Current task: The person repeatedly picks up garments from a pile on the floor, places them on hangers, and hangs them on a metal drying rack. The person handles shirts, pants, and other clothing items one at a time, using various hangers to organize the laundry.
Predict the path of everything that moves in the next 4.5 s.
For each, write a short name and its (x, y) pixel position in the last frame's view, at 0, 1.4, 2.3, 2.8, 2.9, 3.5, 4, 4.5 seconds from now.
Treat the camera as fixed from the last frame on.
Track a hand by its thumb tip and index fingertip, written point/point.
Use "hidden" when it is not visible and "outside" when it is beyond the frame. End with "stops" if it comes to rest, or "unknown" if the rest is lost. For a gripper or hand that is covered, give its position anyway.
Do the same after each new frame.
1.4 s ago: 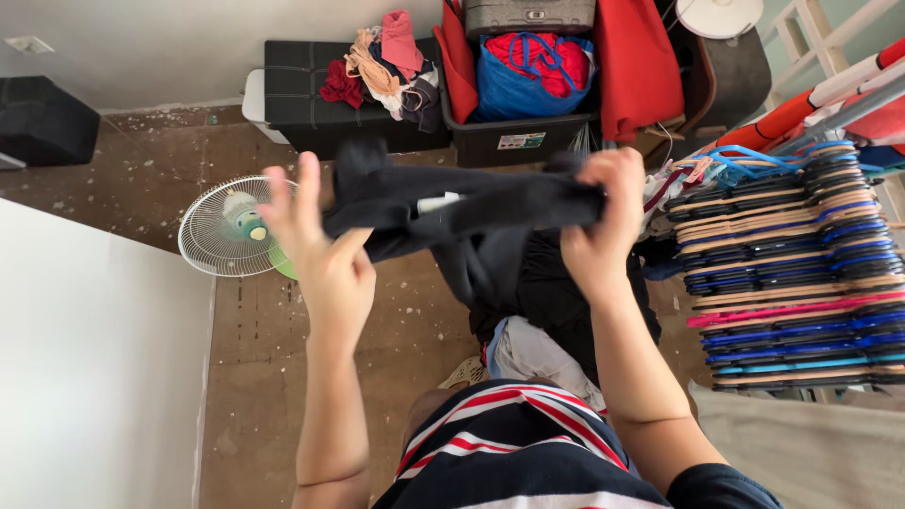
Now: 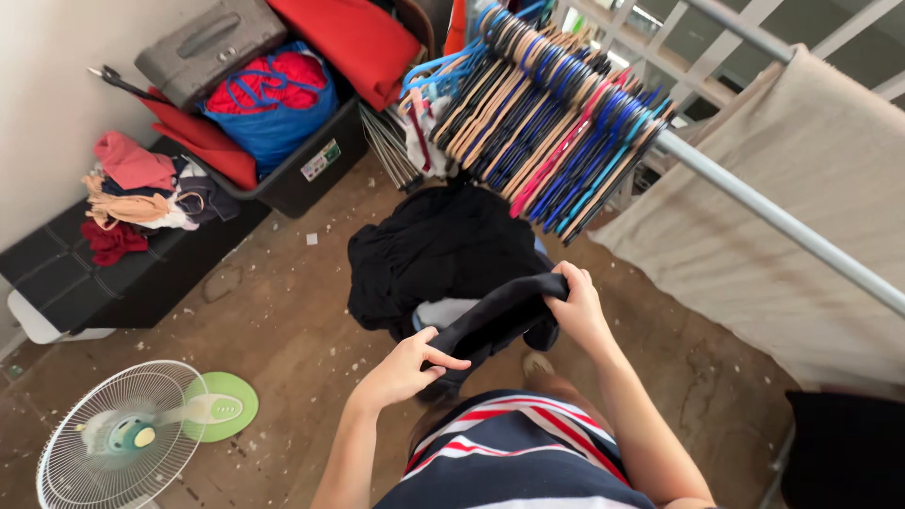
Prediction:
black collared shirt: (498, 320) (579, 347) (616, 289) (632, 281) (646, 275) (756, 292) (719, 331) (660, 354)
black plastic hanger: hidden (610, 187) (701, 254) (812, 325) (813, 322) (795, 277) (881, 270) (645, 322)
left hand: (435, 371)/(461, 359) (563, 381)/(566, 335) (588, 310)/(598, 268) (615, 286)/(626, 246) (636, 280)/(648, 242) (784, 275)/(771, 263) (823, 279)/(799, 268) (642, 334)/(622, 327)
right hand: (547, 297)/(552, 284) (589, 212)/(596, 198) (732, 291)/(729, 298) (885, 344)/(873, 333) (872, 335)/(860, 326) (839, 282)/(833, 277) (720, 324)/(718, 305) (732, 310)/(739, 309)

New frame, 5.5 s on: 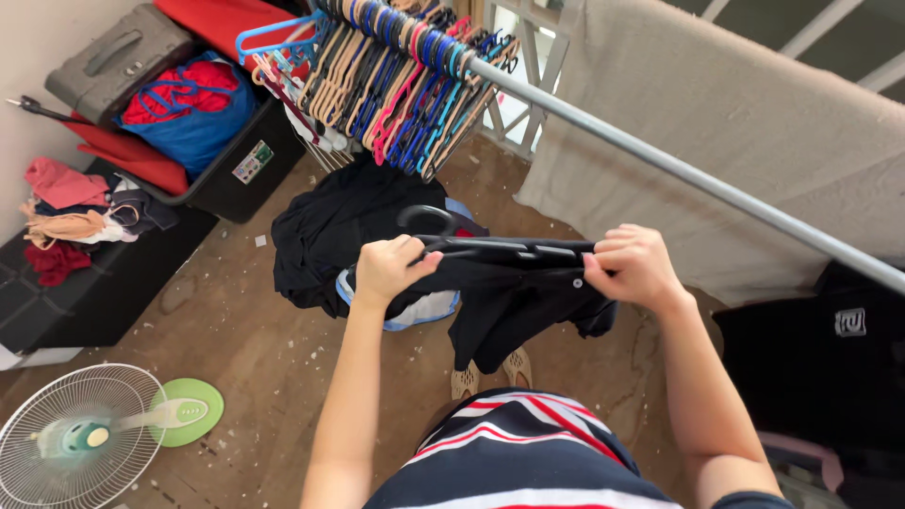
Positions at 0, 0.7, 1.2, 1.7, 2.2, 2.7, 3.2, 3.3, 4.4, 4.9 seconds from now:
black collared shirt: (509, 297) (553, 246) (528, 241) (540, 229) (538, 221) (552, 234) (582, 211) (574, 212) (629, 321) (804, 349)
black plastic hanger: (460, 247) (578, 223) (561, 180) (568, 180) (574, 186) (587, 178) (618, 147) (612, 163) (713, 297) outside
left hand: (440, 255)/(415, 257) (507, 215)/(497, 179) (429, 189)/(430, 180) (467, 182)/(464, 175) (464, 166)/(462, 160) (466, 178)/(469, 171) (510, 153)/(515, 130) (502, 136)/(511, 119) (613, 251)/(622, 222) (877, 302)/outside
right hand: (587, 256)/(612, 275) (646, 249)/(651, 237) (634, 198)/(644, 196) (660, 180)/(650, 169) (645, 215)/(642, 201) (681, 205)/(674, 188) (724, 178)/(711, 161) (736, 171)/(718, 153) (760, 372)/(764, 364) outside

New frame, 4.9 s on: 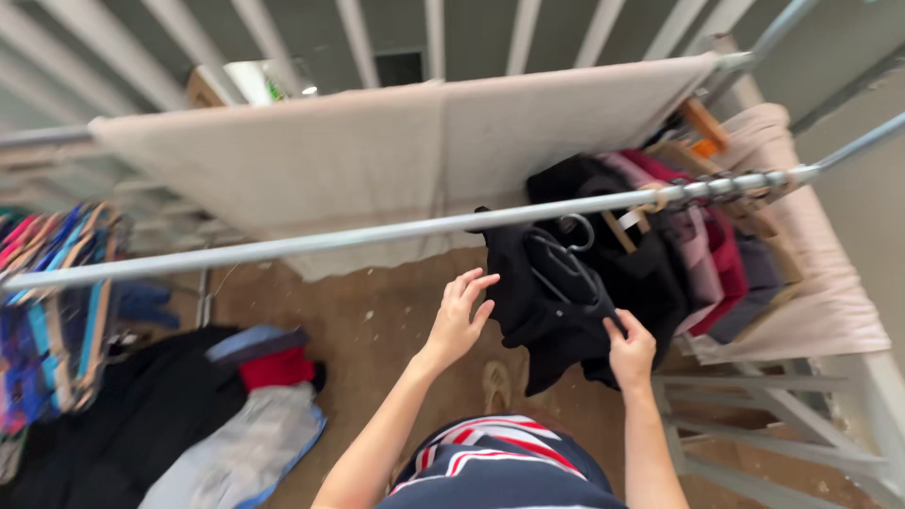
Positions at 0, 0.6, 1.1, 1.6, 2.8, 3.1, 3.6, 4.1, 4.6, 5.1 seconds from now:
black collared shirt: (549, 308) (583, 266) (578, 286) (578, 286) hidden hidden hidden hidden hidden hidden
black plastic hanger: (561, 264) (602, 242) (616, 236) hidden hidden hidden hidden hidden hidden hidden
left hand: (491, 310)/(494, 283) (579, 268)/(587, 250) (522, 277)/(515, 243) (217, 464)/(190, 427) outside outside outside outside outside outside
right hand: (606, 318)/(614, 309) (618, 287)/(622, 281) (577, 297)/(594, 261) (330, 385)/(320, 337) outside outside outside outside outside outside

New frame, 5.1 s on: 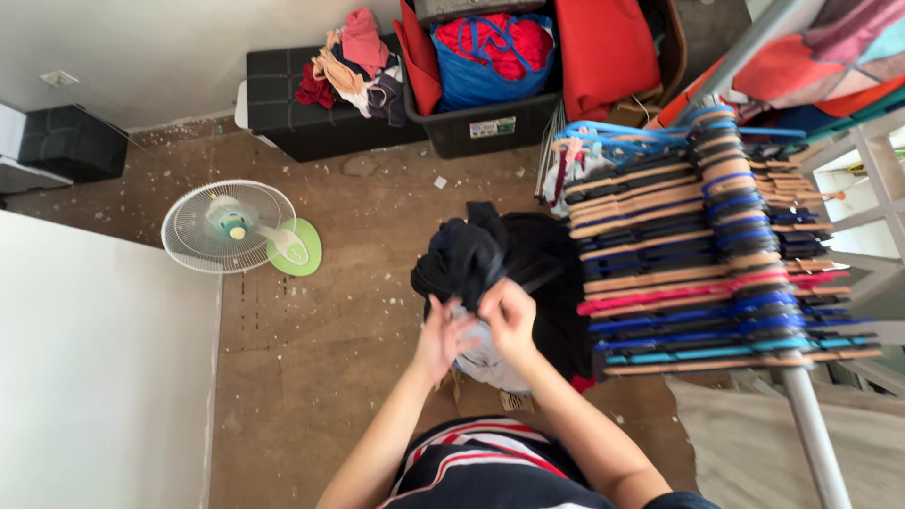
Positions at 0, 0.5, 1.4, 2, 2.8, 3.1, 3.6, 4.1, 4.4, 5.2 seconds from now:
dark top with teal print: (467, 262) (477, 363) (466, 354) (421, 323) (413, 376) (383, 300) (415, 423) (477, 352) (517, 364) (494, 358)
left hand: (432, 302)/(464, 301) (455, 337)/(494, 335) (467, 410)/(477, 400) (369, 384)/(358, 362) (353, 389)/(347, 372) (243, 301)/(241, 299) (348, 391)/(363, 379) (397, 354)/(417, 355) (472, 365)/(502, 332) (470, 368)/(498, 342)
right hand: (482, 303)/(486, 312) (531, 339)/(537, 308) (499, 334)/(463, 332) (368, 365)/(354, 358) (429, 343)/(418, 342) (413, 280)/(395, 270) (448, 402)/(432, 376) (527, 396)/(513, 371) (616, 409)/(601, 395) (694, 425)/(692, 428)

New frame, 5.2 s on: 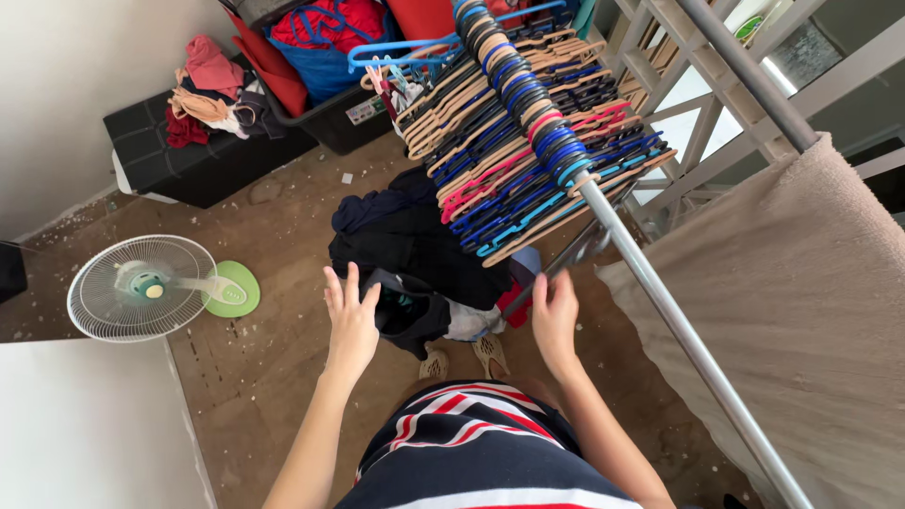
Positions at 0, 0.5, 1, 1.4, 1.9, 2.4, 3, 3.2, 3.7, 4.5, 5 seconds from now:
dark top with teal print: (406, 311) (424, 305) (413, 303) (298, 275) (261, 295) (283, 284) (422, 365) (474, 410) outside outside outside
dark gray plastic hanger: (573, 254) (551, 367) (472, 308) (380, 297) (292, 266) (292, 262) (462, 361) (524, 415) outside outside outside
left hand: (359, 319)/(376, 287) (383, 311)/(396, 271) (370, 308)/(391, 276) (353, 301)/(362, 283) (240, 263)/(238, 255) (287, 256)/(283, 255) (378, 257)/(388, 257) (429, 282)/(440, 283) outside outside outside
right hand: (544, 277)/(547, 281) (580, 394)/(582, 393) (503, 326)/(495, 315) (412, 307)/(405, 299) (358, 316)/(370, 309) (327, 340)/(315, 320) (521, 460)/(520, 456) outside outside outside outside

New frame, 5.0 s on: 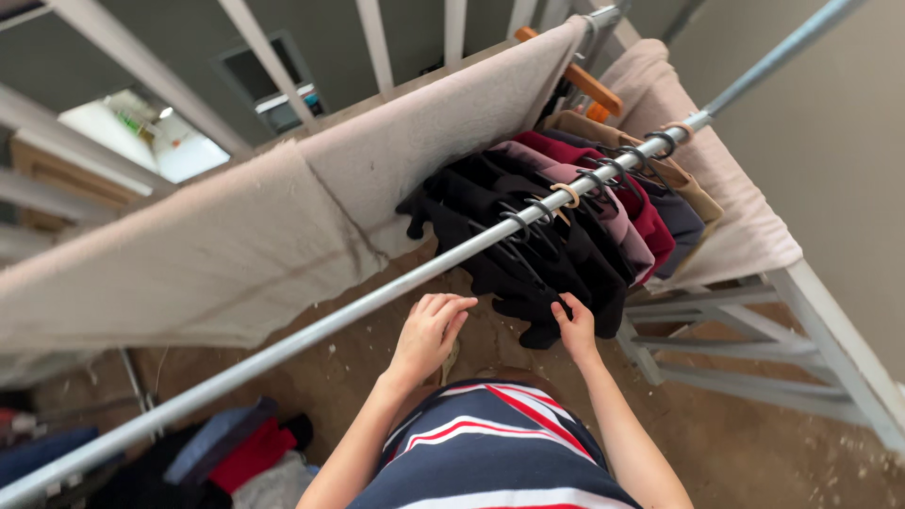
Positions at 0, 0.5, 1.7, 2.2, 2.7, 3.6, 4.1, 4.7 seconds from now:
dark top with teal print: (498, 269) (512, 325) hidden hidden hidden hidden hidden hidden
left hand: (465, 317)/(472, 303) (450, 397)/(438, 375) outside outside outside outside outside outside
right hand: (552, 302)/(555, 293) (502, 358)/(493, 334) outside outside outside outside outside outside

